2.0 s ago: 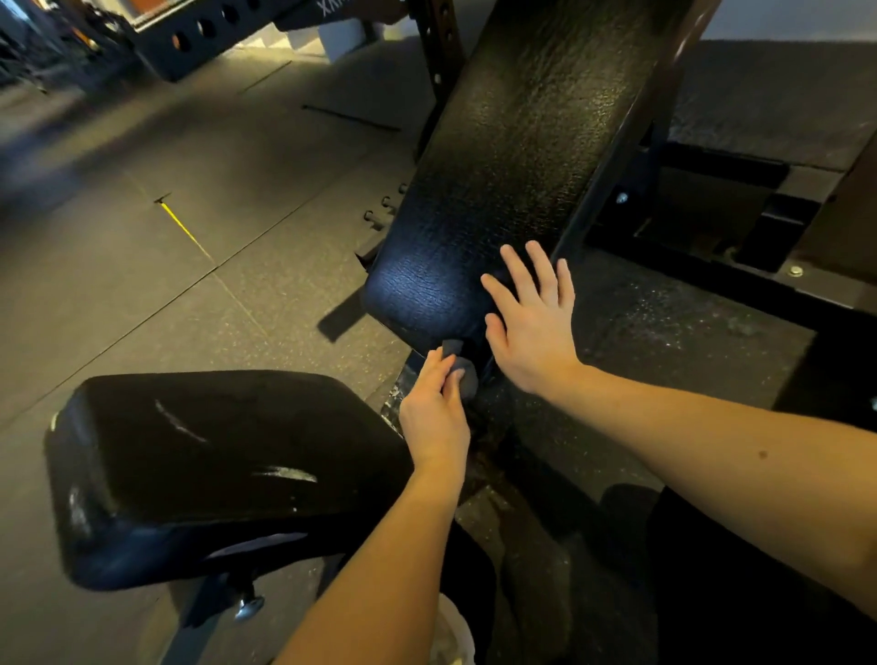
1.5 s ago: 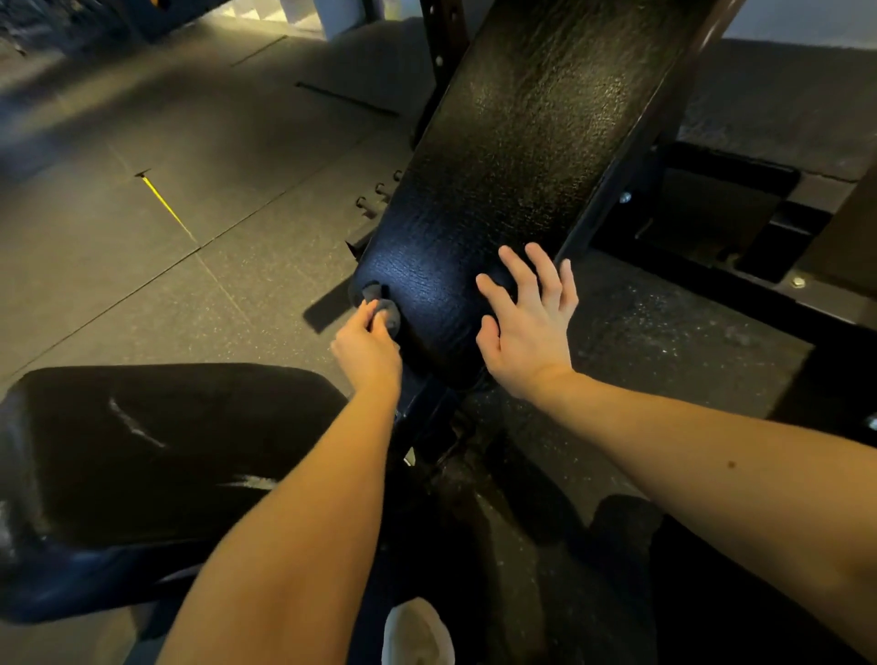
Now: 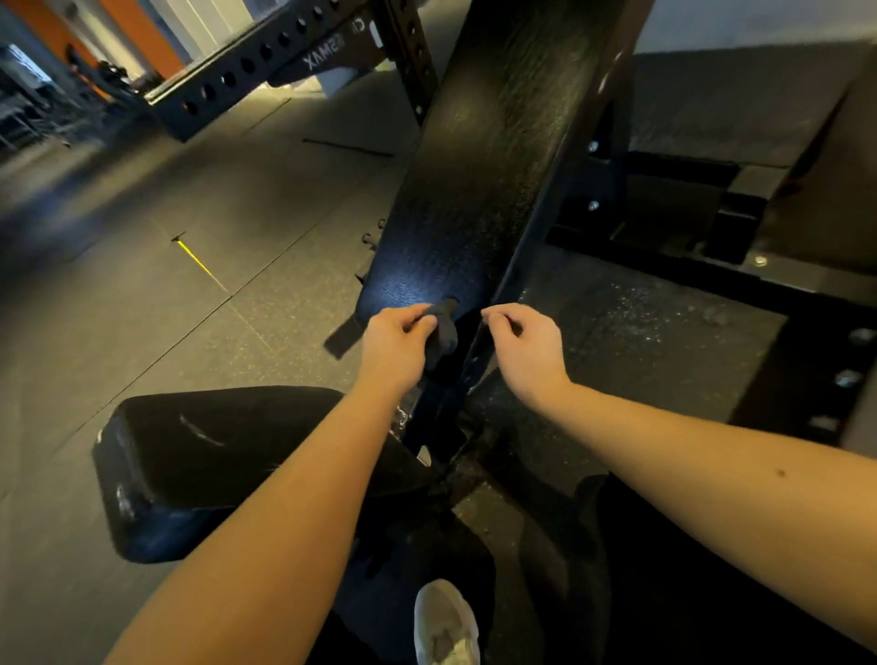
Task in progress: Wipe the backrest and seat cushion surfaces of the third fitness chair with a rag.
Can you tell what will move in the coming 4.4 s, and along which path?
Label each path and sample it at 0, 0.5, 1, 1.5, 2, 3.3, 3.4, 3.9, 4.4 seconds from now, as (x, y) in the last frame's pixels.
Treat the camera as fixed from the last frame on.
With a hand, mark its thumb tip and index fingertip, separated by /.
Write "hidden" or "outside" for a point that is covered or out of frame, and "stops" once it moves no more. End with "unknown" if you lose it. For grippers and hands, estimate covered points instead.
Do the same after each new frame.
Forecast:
gray and green rag: (441, 332) (533, 265) (639, 76) outside outside outside outside outside outside
left hand: (431, 323)/(433, 314) (515, 232)/(525, 220) (611, 13)/outside outside outside stops
right hand: (495, 312)/(479, 312) (540, 246)/(539, 239) (653, 52)/(657, 48) outside outside outside outside outside outside

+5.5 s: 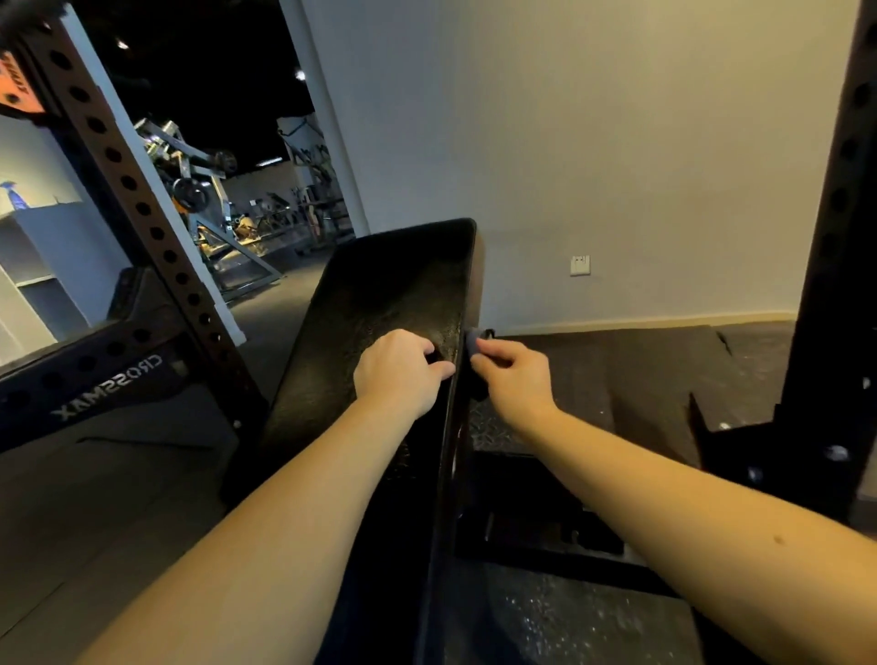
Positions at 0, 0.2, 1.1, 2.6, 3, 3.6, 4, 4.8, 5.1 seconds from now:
gray and green rag: (477, 359) (478, 325) (476, 325) (474, 383) (467, 407) (465, 421) (461, 492) (463, 431) (461, 463)
left hand: (449, 358)/(427, 339) (451, 359)/(428, 337) (449, 358)/(428, 335) (430, 420)/(428, 417) (432, 423)/(430, 418) (426, 422)/(429, 418) (423, 436)/(422, 414) stops
right hand: (474, 357)/(476, 342) (475, 320)/(474, 311) (478, 315)/(475, 308) (473, 365)/(472, 365) (469, 398)/(465, 393) (463, 409)/(461, 409) (455, 475)/(454, 475) (462, 424)/(462, 415) (457, 451)/(456, 439)

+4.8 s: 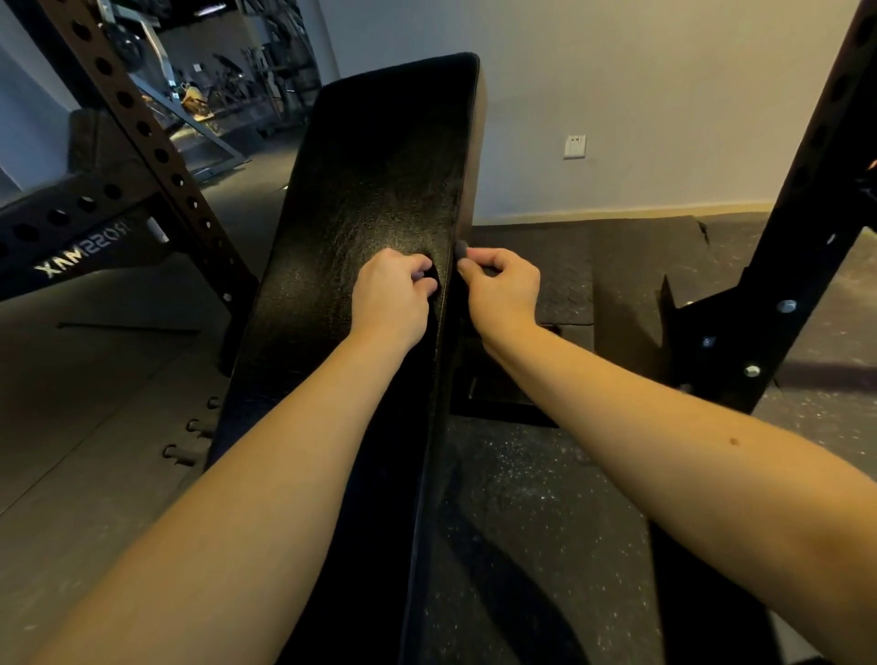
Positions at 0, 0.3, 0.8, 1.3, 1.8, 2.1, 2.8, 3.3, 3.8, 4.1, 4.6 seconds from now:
gray and green rag: (463, 271) (461, 298) (460, 360) (461, 336) (463, 320) (456, 390) (500, 390) (514, 413) (493, 453) (487, 444) (453, 368)
left hand: (428, 276)/(426, 257) (428, 275)/(426, 256) (425, 290)/(426, 259) (427, 353)/(416, 332) (427, 353)/(417, 334) (425, 354)/(416, 334) (476, 365)/(474, 358) (518, 383)/(511, 378) (486, 440)/(489, 426) (422, 424)/(408, 408) (416, 440)/(403, 413)
right hand: (462, 265)/(462, 257) (458, 287)/(457, 277) (454, 363)/(455, 342) (454, 334)/(454, 319) (457, 318)/(456, 305) (451, 388)/(449, 373) (502, 367)/(502, 361) (541, 395)/(538, 391) (494, 429)/(478, 412) (498, 429)/(505, 412) (453, 366)/(455, 339)

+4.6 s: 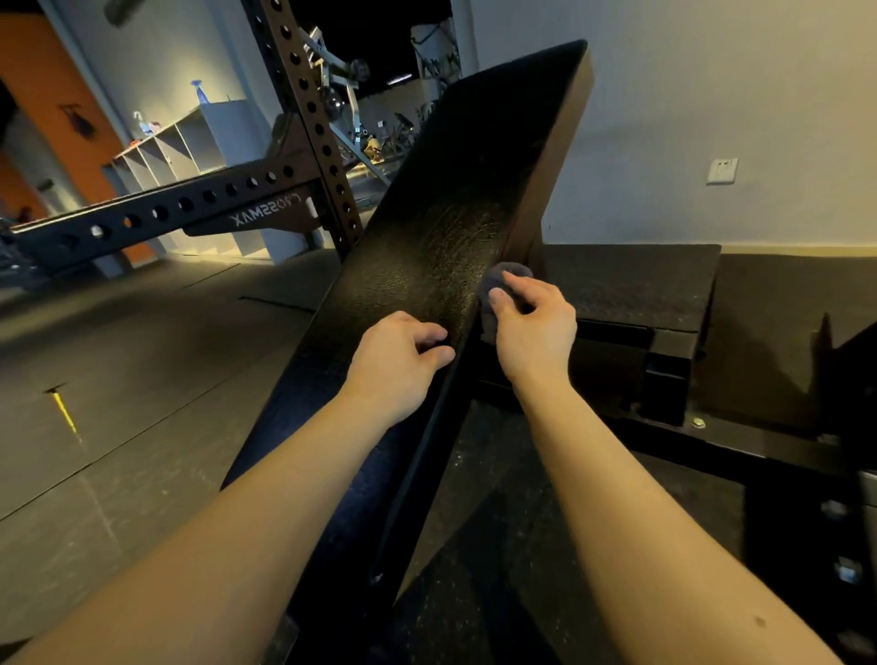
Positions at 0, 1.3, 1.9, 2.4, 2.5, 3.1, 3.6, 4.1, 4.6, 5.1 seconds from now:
gray and green rag: (499, 295) (481, 357) (468, 387) (463, 386) (447, 440) (460, 415) (458, 413) (478, 403) (465, 439) (443, 472)
left hand: (448, 345)/(444, 324) (433, 384)/(434, 354) (433, 385)/(434, 354) (431, 386)/(432, 355) (431, 386)/(431, 356) (401, 445)/(401, 418) (397, 456)/(399, 427) (397, 461)/(399, 425) stops
right hand: (497, 289)/(505, 270) (487, 346)/(490, 328) (473, 371)/(474, 364) (466, 381)/(476, 359) (451, 427)/(456, 409) (452, 419)/(461, 405) (455, 404)/(464, 399) (478, 376)/(480, 373) (467, 406)/(467, 399) (447, 440)/(448, 436)

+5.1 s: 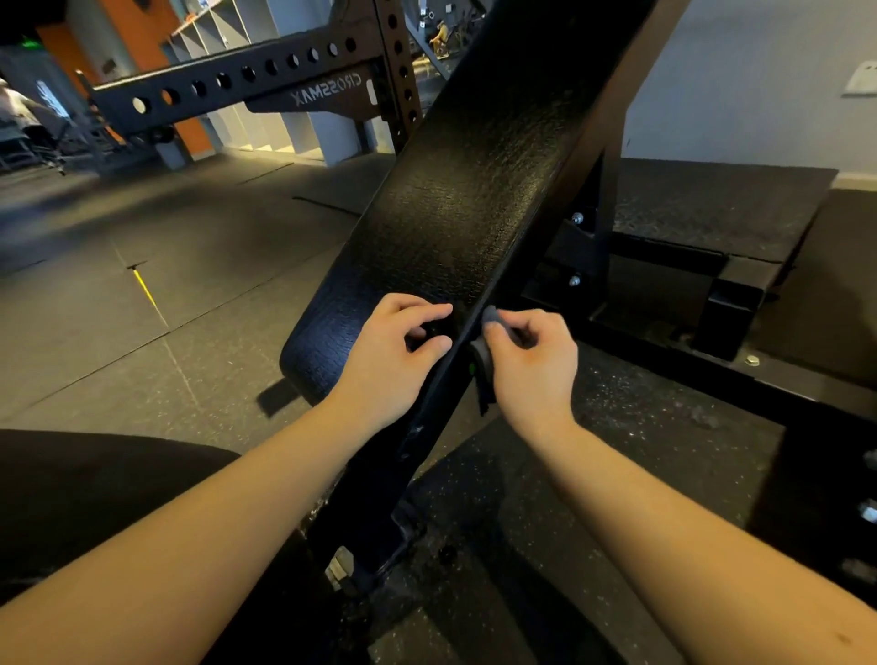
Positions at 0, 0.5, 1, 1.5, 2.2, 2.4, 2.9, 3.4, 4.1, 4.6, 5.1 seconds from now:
gray and green rag: (486, 351) (457, 390) (464, 378) (482, 337) (479, 361) (495, 341) (481, 343) (430, 437) (463, 374) (376, 488) (468, 386)
left hand: (447, 340)/(451, 306) (432, 359)/(436, 336) (409, 393)/(407, 381) (408, 391)/(406, 378) (405, 406)/(404, 381) (408, 406)/(406, 380) (406, 405)/(404, 380) (402, 404)/(401, 384) (395, 414)/(386, 405) (396, 415)/(384, 410) (393, 417)/(380, 413)
right hand: (494, 323)/(495, 319) (464, 370)/(472, 372) (466, 368)/(472, 364) (486, 325)/(492, 328) (454, 376)/(499, 329) (484, 352)/(506, 320) (473, 346)/(479, 333) (429, 435)/(442, 441) (461, 373)/(474, 385) (365, 494)/(384, 508) (469, 378)/(476, 394)

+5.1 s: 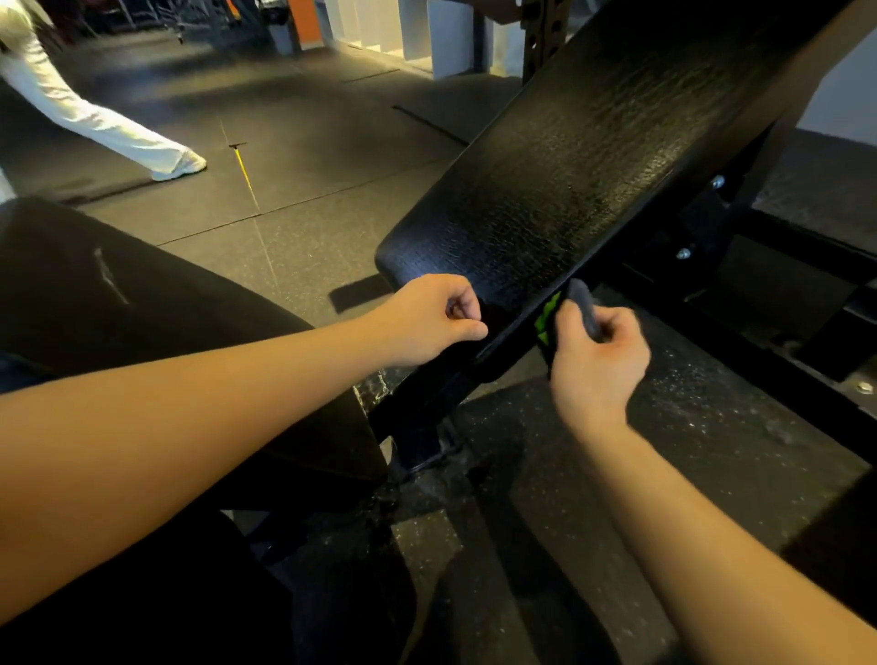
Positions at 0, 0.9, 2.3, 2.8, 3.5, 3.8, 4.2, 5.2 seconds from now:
gray and green rag: (567, 318) (466, 349) (407, 320) (436, 380) hidden hidden hidden hidden
left hand: (485, 328)/(473, 322) (459, 330)/(459, 339) (406, 313)/(412, 319) (432, 360)/(436, 366) unknown
right hand: (571, 310)/(573, 328) (471, 336)/(460, 315) (466, 346)/(463, 329) (524, 329)/(483, 301) unknown

